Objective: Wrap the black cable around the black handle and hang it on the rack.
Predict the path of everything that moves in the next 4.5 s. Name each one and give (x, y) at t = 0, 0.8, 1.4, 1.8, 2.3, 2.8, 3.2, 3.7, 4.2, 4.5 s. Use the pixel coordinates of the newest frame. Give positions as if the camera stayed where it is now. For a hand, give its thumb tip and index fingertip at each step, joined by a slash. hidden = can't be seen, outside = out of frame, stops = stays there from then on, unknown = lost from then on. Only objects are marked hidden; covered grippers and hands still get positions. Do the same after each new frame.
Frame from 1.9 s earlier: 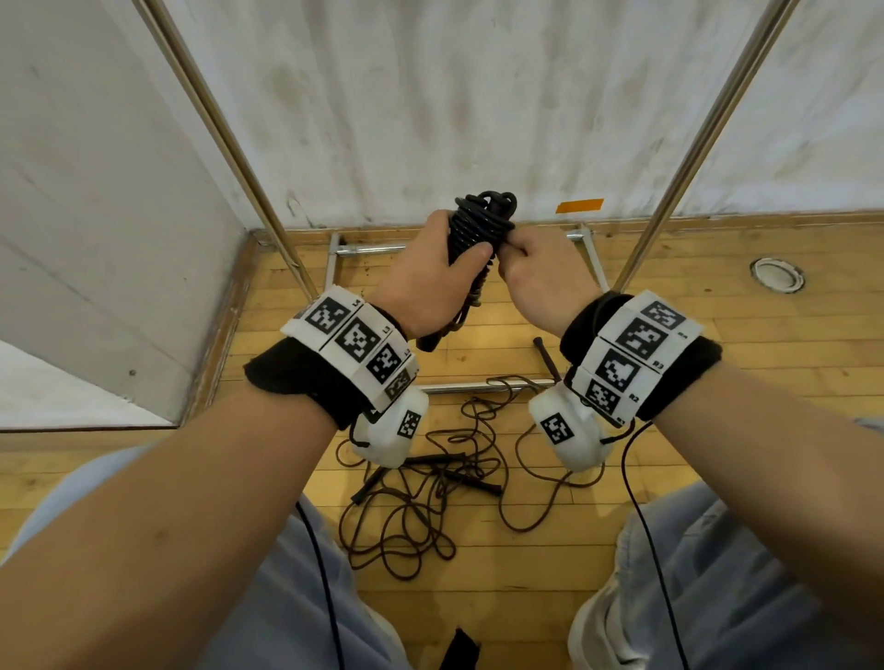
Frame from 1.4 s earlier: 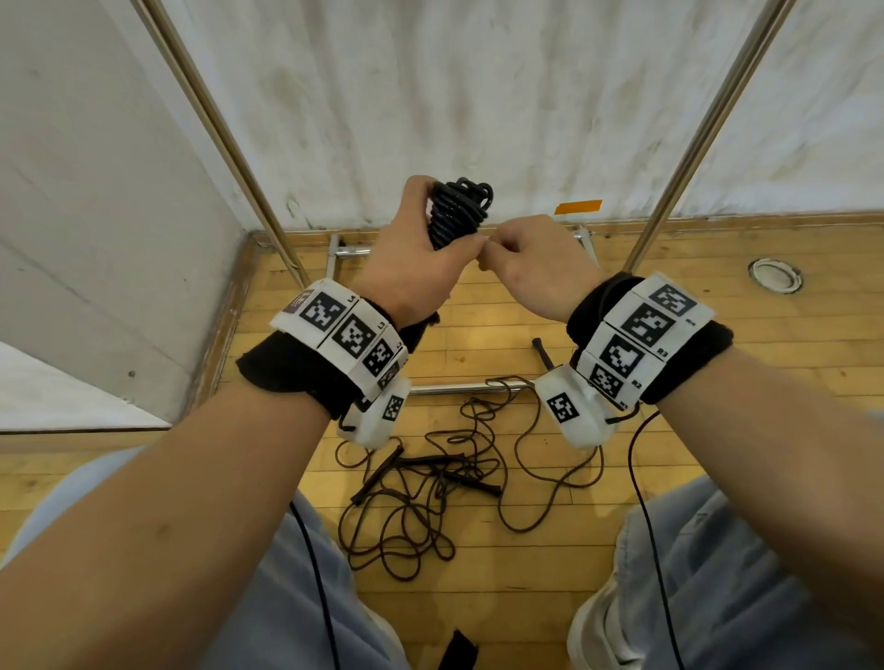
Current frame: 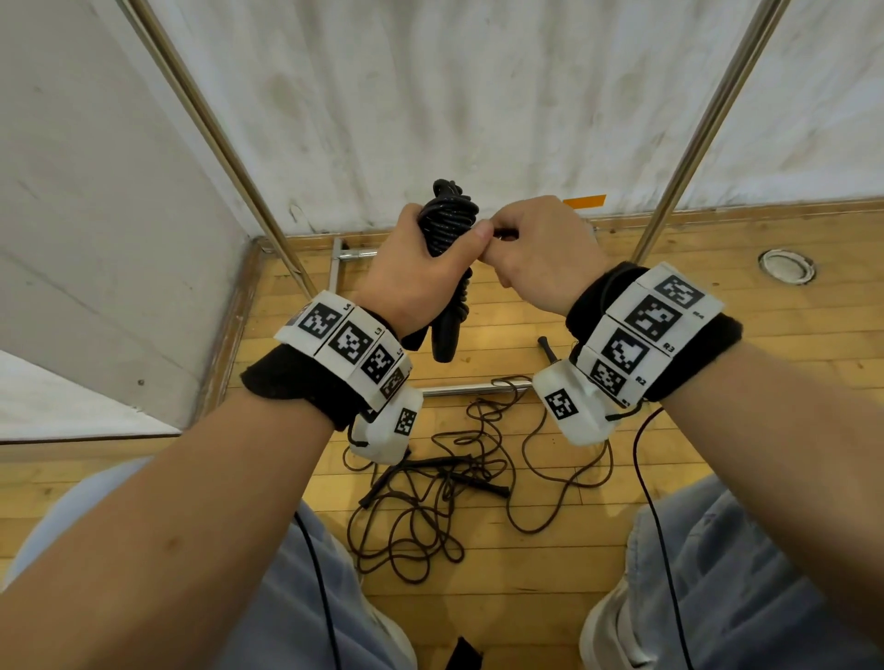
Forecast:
coiled black jump rope: (447, 256) (449, 247) (450, 231) (453, 213) (447, 226) (448, 240) (447, 249) stops
left hand: (486, 218)/(452, 217) (487, 231)/(451, 218) (480, 212)/(454, 188) (474, 192)/(455, 178) (463, 205)/(447, 180) (482, 212)/(472, 202) (487, 224)/(468, 204) (485, 230)/(470, 213) (479, 227)/(480, 211) (487, 229)/(482, 201)
right hand: (477, 234)/(485, 258) (493, 222)/(481, 231) (506, 201)/(487, 221) (504, 186)/(486, 195) (497, 202)/(479, 224) (491, 201)/(487, 185) (490, 213)/(491, 199) (490, 230)/(504, 223) (486, 220)/(497, 213) (492, 229)/(504, 223)

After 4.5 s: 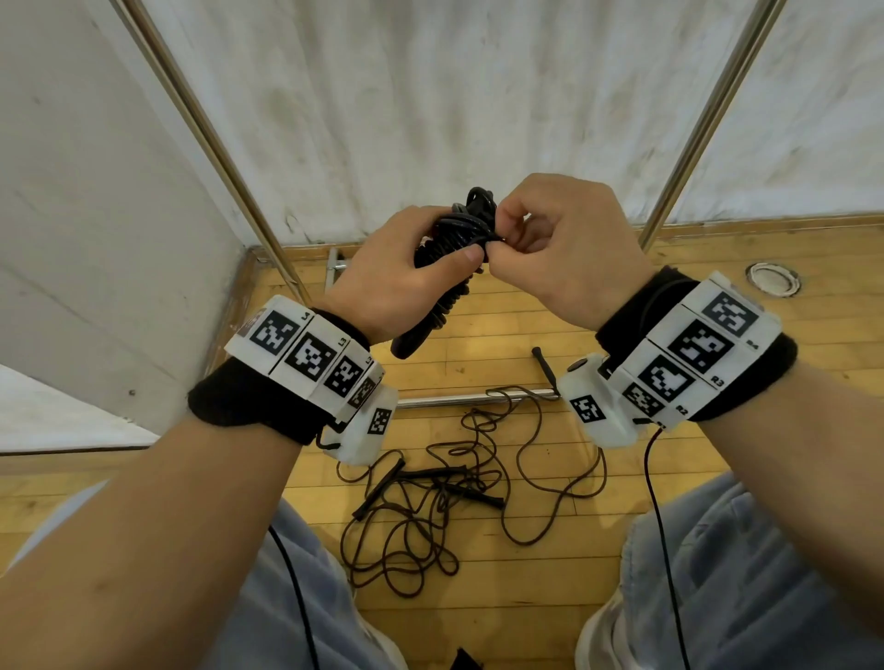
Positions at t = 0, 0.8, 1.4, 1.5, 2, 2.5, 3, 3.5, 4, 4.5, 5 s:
coiled black jump rope: (446, 267) (464, 271) (467, 268) (468, 268) (458, 270) (463, 272) (451, 275) (451, 288) (446, 289) (457, 300) (459, 304)
left hand: (484, 243)/(478, 216) (469, 221)/(463, 193) (457, 196)/(465, 179) (457, 190)/(465, 179) (459, 201)/(454, 185) (470, 200)/(469, 184) (477, 213)/(473, 188) (493, 249)/(484, 218) (466, 232)/(473, 214) (485, 252)/(489, 232) (487, 256)/(498, 239)
right hand: (489, 243)/(500, 237) (484, 220)/(495, 195) (478, 221)/(475, 181) (480, 216)/(476, 184) (489, 226)/(476, 202) (499, 226)/(477, 218) (479, 229)/(478, 199) (484, 247)/(488, 233) (480, 238)/(483, 229) (490, 262)/(510, 251) (489, 259)/(508, 244)

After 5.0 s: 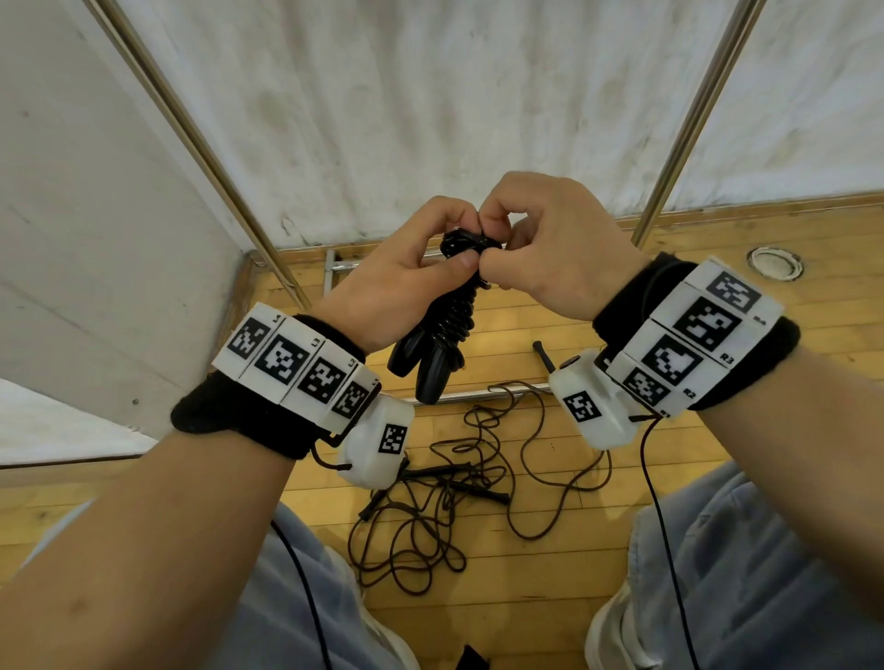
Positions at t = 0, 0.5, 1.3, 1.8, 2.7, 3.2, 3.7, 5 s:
coiled black jump rope: (450, 304) (453, 304) (458, 308) (461, 297) (460, 269) (456, 233) (450, 245) (447, 229)
left hand: (477, 254)/(487, 236) (475, 258)/(478, 240) (470, 254)/(475, 243) (477, 240)/(482, 224) (461, 222)/(460, 218) (480, 226)/(470, 197) (500, 220)/(467, 192) (491, 195)/(445, 168)
right hand: (480, 257)/(497, 242) (484, 253)/(485, 243) (484, 258)/(476, 249) (476, 248)/(478, 225) (486, 235)/(475, 225) (495, 218)/(487, 238) (487, 196)/(467, 216) (506, 169)/(485, 170)

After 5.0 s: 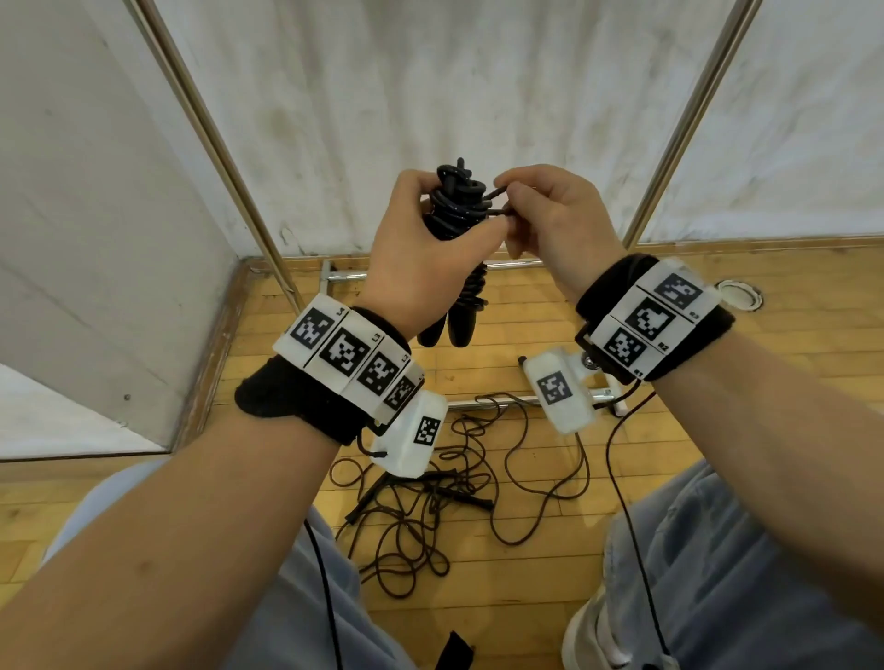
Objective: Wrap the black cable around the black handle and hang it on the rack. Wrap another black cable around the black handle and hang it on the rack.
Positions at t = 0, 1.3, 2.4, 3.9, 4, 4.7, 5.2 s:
coiled black jump rope: (459, 242) outside outside hidden hidden hidden hidden
loose dark jump rope with black handles: (474, 489) hidden hidden (453, 408) (451, 380) (446, 363) (447, 295)

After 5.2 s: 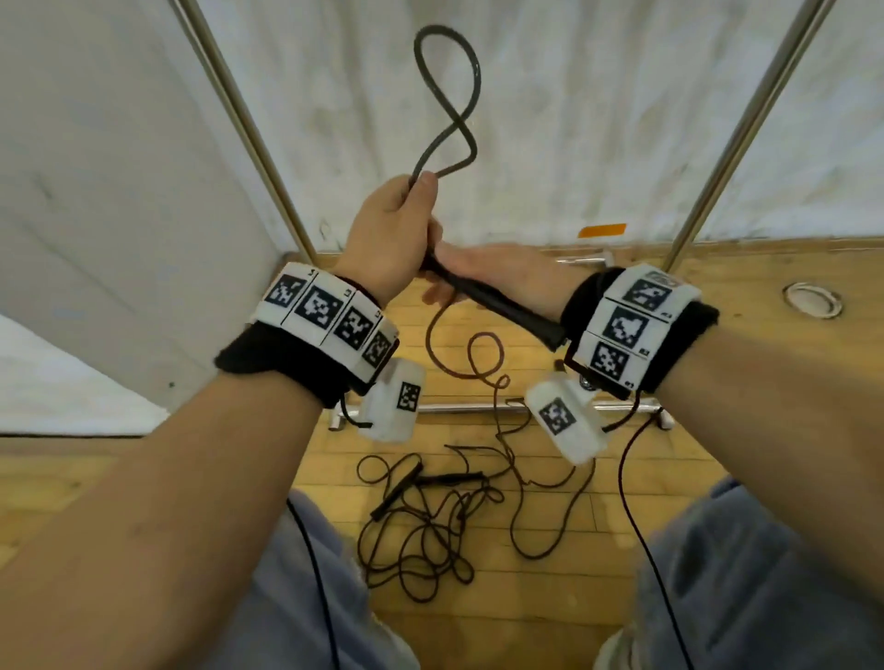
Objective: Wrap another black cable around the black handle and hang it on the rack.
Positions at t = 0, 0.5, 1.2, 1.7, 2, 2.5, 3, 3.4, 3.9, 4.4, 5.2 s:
loose dark jump rope with black handles: (467, 293) (499, 314) (443, 291) (450, 277) (496, 306) (495, 299) (470, 289) (521, 320) (480, 305) (475, 317) (505, 337)
left hand: (429, 169)/(432, 212) (490, 247)/(484, 275) (359, 180)/(370, 186) (365, 180)/(377, 186) (471, 241)/(462, 242) (491, 225)/(493, 266) (438, 225)/(446, 243) (531, 304)/(513, 325) (456, 181)/(469, 214) (449, 234)/(457, 224) (522, 268)/(514, 293)
right hand: (426, 240)/(425, 293) (466, 258)/(477, 305) (476, 303)/(487, 334) (494, 308)/(507, 335) (528, 198)/(514, 230) (518, 230)/(508, 234) (508, 313)/(512, 346) (581, 129)/(567, 152) (475, 289)/(474, 304) (508, 213)/(511, 252) (650, 111)/(586, 176)

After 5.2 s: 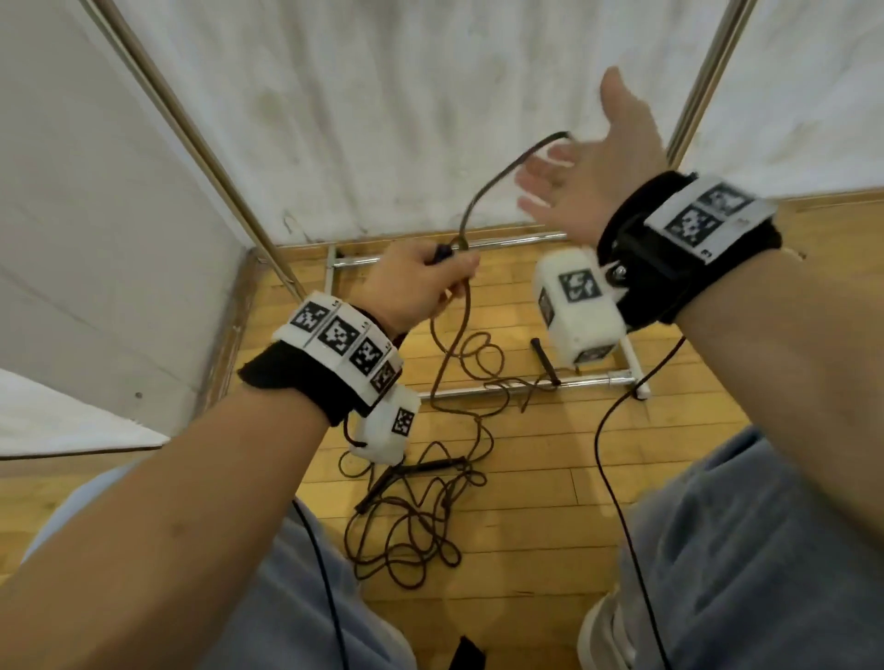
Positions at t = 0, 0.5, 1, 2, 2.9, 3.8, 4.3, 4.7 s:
loose dark jump rope with black handles: (463, 325) (409, 300) (464, 326) (425, 319) (481, 341) (412, 315) (468, 333) (450, 312)
left hand: (475, 253)/(469, 279) (345, 151)/(359, 175) (480, 305)/(479, 306) (393, 225)/(400, 228) (496, 302)/(485, 315) (321, 165)/(342, 187) (489, 266)/(485, 322) (443, 237)/(442, 252)
right hand: (591, 78)/(536, 151) (427, 364)/(433, 383) (530, 132)/(514, 146) (461, 205)/(480, 237) (569, 84)/(560, 100) (446, 360)/(463, 378) (533, 160)/(524, 169) (447, 250)/(454, 266)

